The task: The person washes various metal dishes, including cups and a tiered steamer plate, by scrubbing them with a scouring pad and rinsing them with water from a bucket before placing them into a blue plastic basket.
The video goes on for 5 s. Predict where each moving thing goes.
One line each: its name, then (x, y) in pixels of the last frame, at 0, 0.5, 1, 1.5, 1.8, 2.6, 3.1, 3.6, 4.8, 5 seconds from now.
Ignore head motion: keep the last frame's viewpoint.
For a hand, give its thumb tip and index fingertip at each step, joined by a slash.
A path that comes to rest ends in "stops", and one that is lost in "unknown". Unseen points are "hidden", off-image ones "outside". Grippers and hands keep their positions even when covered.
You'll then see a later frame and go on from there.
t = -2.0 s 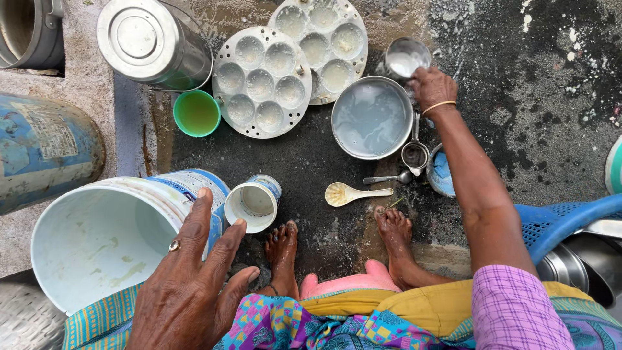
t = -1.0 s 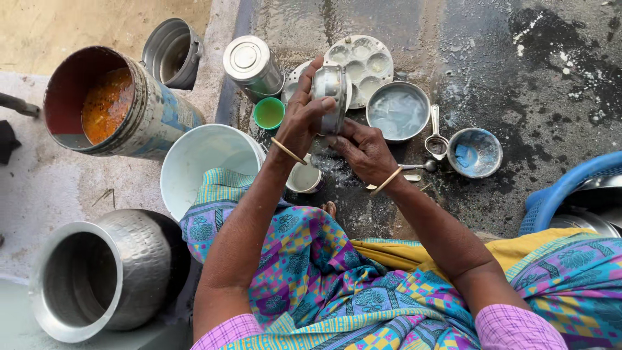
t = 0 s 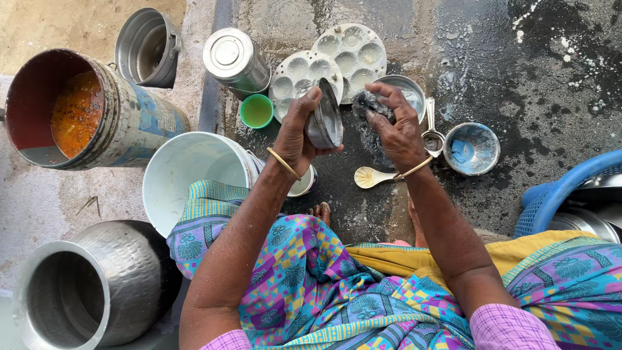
small steel bowl: (326, 117) (339, 133) (351, 146) (346, 144) (343, 134) (342, 139) (339, 145) (348, 142) (346, 149) (347, 149)
grey scouring pad: (370, 109) (363, 122) (358, 123) hidden hidden hidden hidden (401, 131) (363, 140) (363, 136)
left hand: (311, 95)/(323, 96) (344, 112)/(338, 104) (352, 131)/(352, 114) (352, 139)/(347, 107) (353, 141)/(342, 103) (351, 145)/(340, 108) (351, 153)/(338, 111) (322, 116)/(360, 128) (344, 139)/(337, 121) (345, 142)/(338, 121)
right hand: (369, 116)/(369, 93) (351, 122)/(359, 109) (348, 118)/(363, 106) (343, 114)/(358, 103) (337, 116)/(355, 90) (332, 115)/(359, 72) (331, 131)/(350, 84) (394, 116)/(396, 103) (358, 147)/(363, 129) (359, 143)/(365, 128)

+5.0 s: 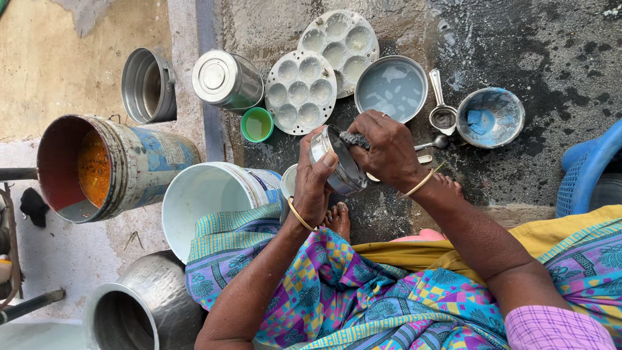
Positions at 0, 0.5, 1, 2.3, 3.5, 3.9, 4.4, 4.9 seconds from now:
small steel bowl: (337, 160) (336, 164) (336, 164) (333, 173) (340, 174) (341, 165) (337, 167) (328, 167)
grey scouring pad: (354, 140) (350, 145) (342, 144) hidden hidden (331, 139) stops
left hand: (329, 158)/(325, 130) (340, 168)/(321, 128) (341, 168)/(323, 129) (336, 172)/(325, 130) (338, 175)/(332, 135) (347, 187)/(325, 132) (348, 187)/(324, 131) (338, 188)/(313, 129)
right hand: (352, 148)/(354, 131) (346, 151)/(351, 135) (334, 150)/(349, 135) (324, 142)/(332, 131) (332, 146)/(340, 133) (326, 149)/(339, 133) (328, 152)/(342, 139) (317, 146)/(337, 134)

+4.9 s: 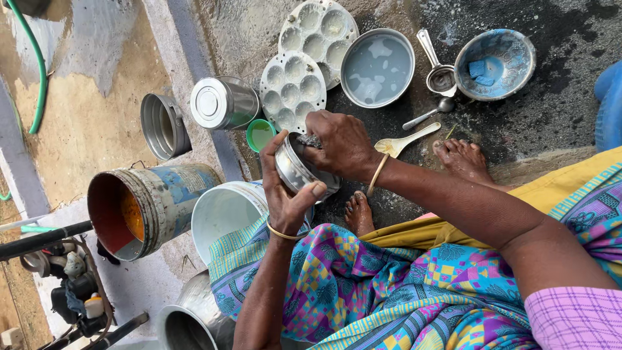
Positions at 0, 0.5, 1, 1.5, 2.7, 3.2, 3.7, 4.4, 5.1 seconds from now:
small steel bowl: (305, 167) (303, 164) (303, 166) (318, 171) (322, 183) (310, 163) (290, 165) (292, 162) (312, 168)
grey scouring pad: (307, 142) (300, 133) (372, 129) (384, 129) hidden hidden hidden (352, 143) (318, 145)
left hand: (316, 186)/(285, 133) (311, 178)/(283, 130) (262, 177)/(298, 145) (266, 165)/(321, 142) (273, 172)/(323, 132) (261, 174)/(319, 138) (329, 196)/(263, 134) (285, 182)/(278, 130) (297, 173)/(310, 134)
right hand: (296, 148)/(314, 131) (294, 142)/(308, 125) (347, 119)/(357, 115) (364, 115)/(370, 109) (330, 127)/(342, 138) (343, 132)/(353, 132) (336, 146)/(352, 145) (353, 136)/(340, 121) (320, 138)/(313, 130)

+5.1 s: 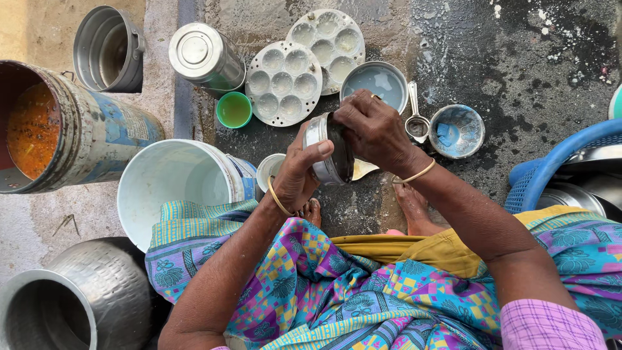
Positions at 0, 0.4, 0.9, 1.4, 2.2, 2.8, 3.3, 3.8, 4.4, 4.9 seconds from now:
small steel bowl: (329, 149) (325, 142) (326, 150) (326, 154) (323, 159) (322, 164) (320, 154) (314, 147) (314, 169) (323, 181)
grey scouring pad: (337, 131) (361, 127) (337, 130) hidden hidden hidden hidden (321, 128) (326, 145) hidden
left hand: (325, 145)/(331, 119) (324, 145)/(323, 113) (342, 178)/(321, 117) (346, 179)/(317, 120) (338, 172)/(316, 118) (336, 171)/(316, 122) (336, 173)/(310, 121) (321, 160)/(306, 114) (313, 162)/(313, 133) (307, 155)/(324, 155)
right hand: (340, 126)/(340, 116) (354, 134)/(356, 124) (326, 133)/(342, 120) (319, 129)/(329, 118) (312, 130)/(323, 115) (313, 134)/(321, 115) (302, 141)/(316, 114) (306, 133)/(326, 97) (312, 140)/(331, 105) (316, 152)/(319, 123)

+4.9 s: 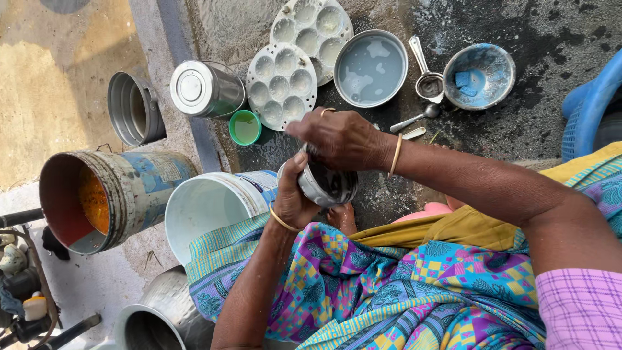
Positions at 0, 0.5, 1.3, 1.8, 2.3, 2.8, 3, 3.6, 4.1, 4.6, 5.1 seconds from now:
small steel bowl: (328, 177) (327, 178) (317, 165) (308, 158) (305, 161) (320, 176) (311, 169) (322, 171) (311, 160) (307, 158) (318, 165)
grey scouring pad: hidden hidden hidden hidden (326, 138) (312, 142) (338, 122) (341, 134) (345, 121) (332, 126) (333, 140)
left hand: (300, 159)/(324, 149) (293, 154)/(335, 149) (324, 174)/(307, 127) (332, 182)/(297, 130) (326, 184)/(299, 135) (301, 168)/(321, 149) (282, 164)/(308, 153) (284, 158)/(322, 151) (302, 168)/(308, 140) (288, 158)/(315, 147) (319, 171)/(311, 135)
right hand: (306, 154)/(294, 128) (306, 157)/(285, 135) (301, 140)/(282, 102) (309, 145)/(301, 100) (304, 148)/(313, 100) (309, 157)/(292, 112) (328, 134)/(323, 95) (337, 150)/(336, 135) (342, 131)/(337, 126) (330, 135)/(326, 127) (326, 146)/(334, 133)

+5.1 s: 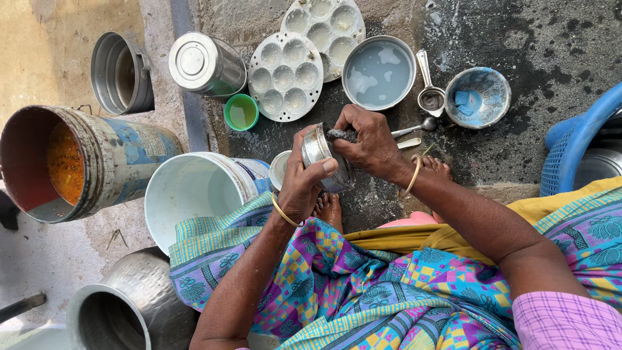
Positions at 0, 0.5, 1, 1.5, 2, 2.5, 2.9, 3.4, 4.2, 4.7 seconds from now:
small steel bowl: (325, 157) (323, 157) (327, 164) (327, 171) (329, 169) (323, 162) (325, 171) (327, 170) (330, 166) (334, 175)
grey scouring pad: (341, 135) (334, 133) (326, 134) (322, 151) (326, 146) (330, 138) hidden hidden hidden hidden
left hand: (328, 163)/(319, 127) (319, 164)/(315, 127) (323, 173)/(321, 131) (318, 173)/(325, 136) (319, 175)/(324, 139) (335, 180)/(312, 126) (322, 168)/(320, 132) (329, 168)/(320, 134) (325, 161)/(324, 134) (321, 159)/(335, 146)
right hand: (333, 140)/(343, 128) (324, 140)/(339, 127) (318, 140)/(331, 125) (315, 148)/(322, 129) (314, 147)/(326, 129) (321, 142)/(335, 129) (316, 146)/(322, 128) (315, 146)/(323, 131) (320, 143)/(327, 129) (320, 148)/(325, 138)

